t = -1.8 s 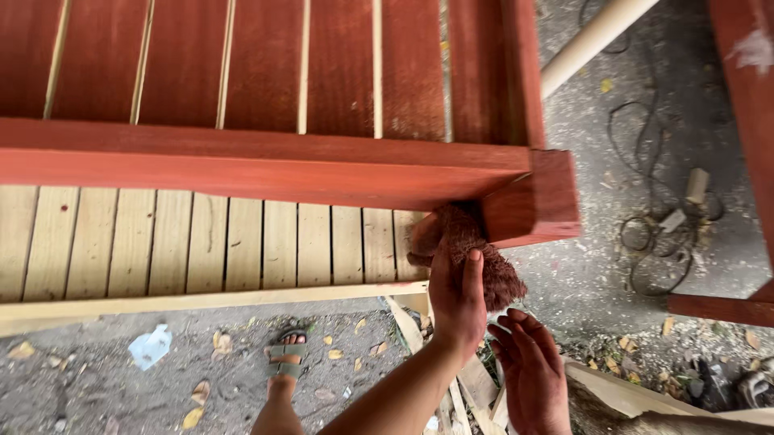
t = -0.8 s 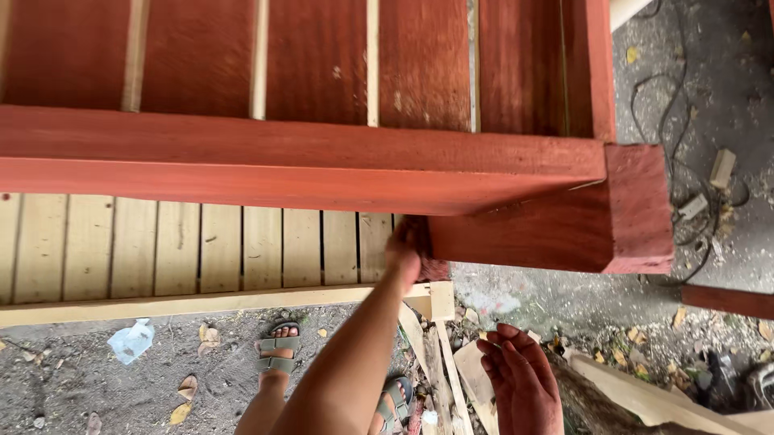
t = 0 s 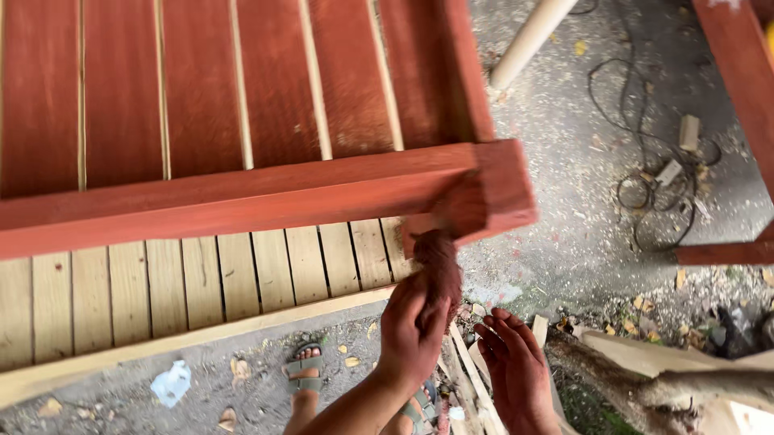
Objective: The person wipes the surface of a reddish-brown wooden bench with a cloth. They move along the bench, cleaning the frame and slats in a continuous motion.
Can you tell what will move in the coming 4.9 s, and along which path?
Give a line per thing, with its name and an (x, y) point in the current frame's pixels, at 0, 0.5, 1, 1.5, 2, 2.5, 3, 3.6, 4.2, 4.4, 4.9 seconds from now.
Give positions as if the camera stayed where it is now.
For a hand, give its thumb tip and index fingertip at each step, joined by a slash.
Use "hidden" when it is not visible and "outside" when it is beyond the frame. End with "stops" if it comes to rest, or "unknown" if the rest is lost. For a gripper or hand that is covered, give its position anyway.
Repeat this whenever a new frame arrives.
reddish-brown stained cloth: (438, 260) (459, 229) (396, 267) (407, 241) (392, 269) (400, 258) (496, 196) (481, 166) (475, 185) (594, 187) outside
left hand: (441, 297)/(436, 271) (456, 249)/(471, 239) (389, 276)/(403, 261) (392, 273)/(414, 245) (377, 282)/(390, 266) (385, 269)/(399, 260) (483, 216)/(506, 128) (482, 213)/(486, 129) (523, 203)/(512, 191) (588, 172)/(584, 157) outside
right hand: (507, 324)/(495, 311) (507, 347)/(501, 333) (510, 372)/(504, 357) (489, 362)/(481, 348) (498, 372)/(490, 358) (496, 363)/(489, 348) (534, 310)/(524, 292) (581, 292)/(568, 273) (630, 228)/(611, 213) (628, 190)/(602, 181) outside

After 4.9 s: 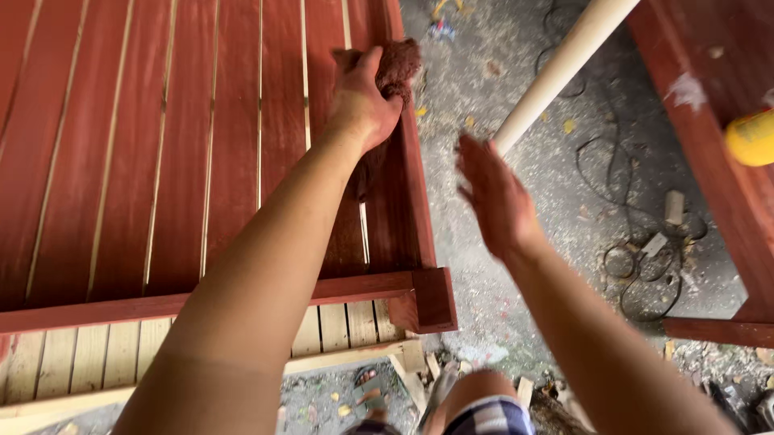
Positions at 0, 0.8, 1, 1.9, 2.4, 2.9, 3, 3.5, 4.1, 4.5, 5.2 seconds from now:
reddish-brown stained cloth: (389, 79) (328, 93) (316, 97) (322, 97) (340, 158) (535, 347) (495, 353) (427, 329) (478, 258) (470, 257) (494, 265)
left hand: (409, 92)/(381, 33) (349, 70)/(334, 54) (347, 83)/(331, 66) (354, 77)/(323, 53) (368, 149)/(335, 141) (571, 409)/(511, 379) (494, 409)/(484, 388) (425, 333)/(417, 357) (491, 265)/(460, 283) (466, 282)/(453, 274) (466, 287)/(455, 283)
right hand: (492, 144)/(465, 130) (346, 43)/(334, 10) (335, 66)/(319, 45) (341, 70)/(323, 52) (328, 66)/(307, 56) (415, 184)/(391, 177) (435, 200)/(415, 198) (450, 207)/(435, 212) (427, 229)/(432, 241) (424, 230)/(421, 256) (443, 271)/(434, 269)

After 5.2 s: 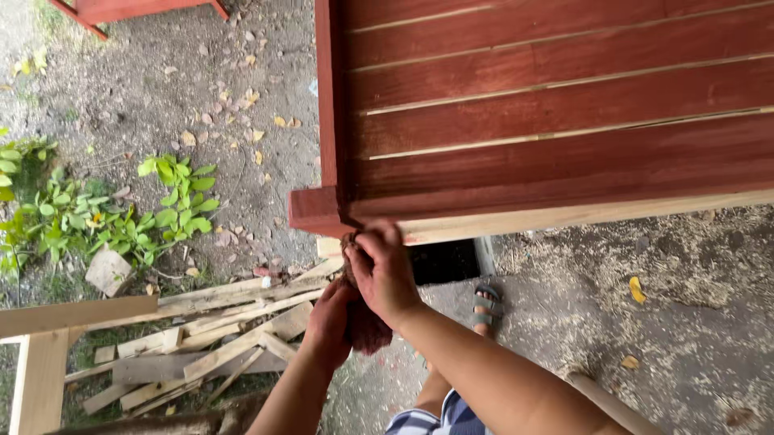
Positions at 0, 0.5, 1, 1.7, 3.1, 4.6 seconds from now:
reddish-brown stained cloth: (365, 308) (364, 287) (373, 302) (360, 287) (370, 277) (350, 291)
left hand: (354, 283)/(361, 275) (355, 267)/(361, 257) (359, 270)/(363, 258) (348, 283)/(350, 261) (361, 276)/(361, 256) (346, 290)/(345, 267)
right hand: (350, 246)/(353, 238) (346, 204)/(346, 199) (351, 211)/(347, 207) (347, 203)/(353, 203) (349, 188)/(349, 187) (345, 211)/(352, 211)

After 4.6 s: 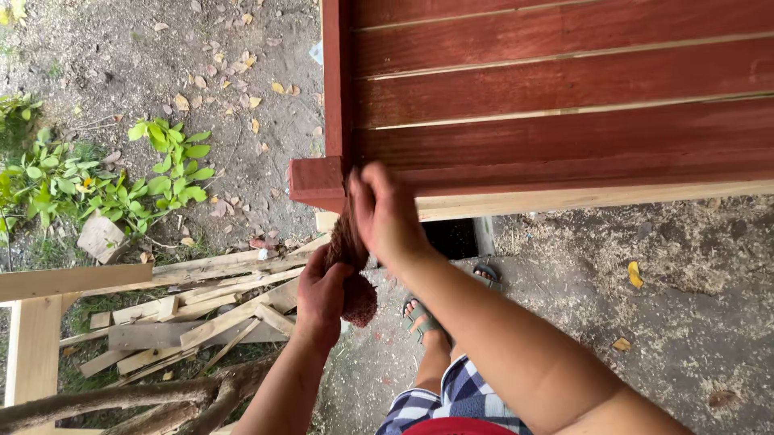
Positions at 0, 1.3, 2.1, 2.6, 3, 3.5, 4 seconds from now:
reddish-brown stained cloth: (351, 266) (340, 264) (341, 209) (392, 220) (360, 218) (379, 235) (414, 223)
left hand: (346, 265)/(345, 241) (318, 272)/(337, 254) (350, 210)/(334, 210) (362, 217)/(382, 204) (337, 222)/(347, 208) (368, 227)/(364, 235) (392, 273)/(387, 258)
right hand: (348, 182)/(355, 182) (345, 292)/(339, 286) (458, 261)/(458, 254) (477, 253)/(474, 251) (470, 259)/(466, 258) (454, 262)/(450, 254) (426, 209)/(404, 208)

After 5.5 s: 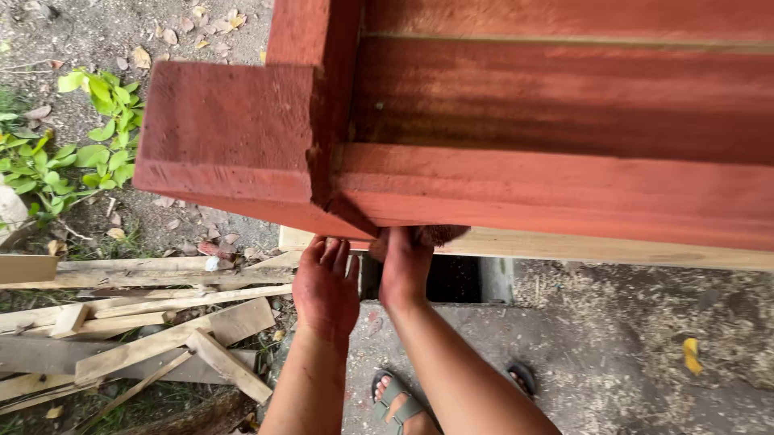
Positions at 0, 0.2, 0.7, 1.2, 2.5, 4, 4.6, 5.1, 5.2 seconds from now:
reddish-brown stained cloth: (417, 237) (400, 233) (381, 234) (493, 148) outside (393, 166) (396, 200) (540, 220) (543, 221)
left hand: (312, 245)/(327, 228) (313, 253)/(329, 237) (289, 276)/(316, 258) (253, 292)/(245, 256) outside (285, 161)/(355, 117) (378, 166)/(402, 152) (505, 199)/(509, 172) (513, 190)/(531, 161)
right hand: (406, 210)/(404, 206) (401, 199)/(399, 213) (389, 217)/(375, 221) (564, 115)/(489, 100) outside outside outside outside outside

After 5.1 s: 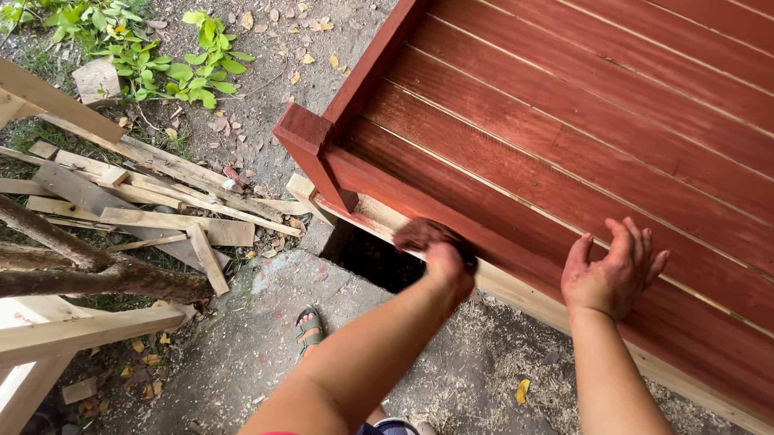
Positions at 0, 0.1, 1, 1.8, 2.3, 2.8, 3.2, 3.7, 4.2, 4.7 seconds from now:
reddish-brown stained cloth: (433, 239) (435, 241) (506, 290) (450, 68) (414, 92) (552, 128) outside (652, 33) outside outside
left hand: (417, 218)/(431, 207) (424, 216)/(446, 207) (521, 277)/(546, 286) (462, 28)/(465, 45) (434, 89)/(410, 37) (546, 102)/(558, 74) outside (628, 51)/(651, 27) outside outside
right hand: (586, 235)/(606, 226) (587, 235)/(606, 227) (620, 312)/(655, 307) (543, 185)/(537, 182) (615, 186)/(615, 183) (623, 102)/(656, 77) (612, 117)/(656, 88) (616, 122)/(665, 92) stops

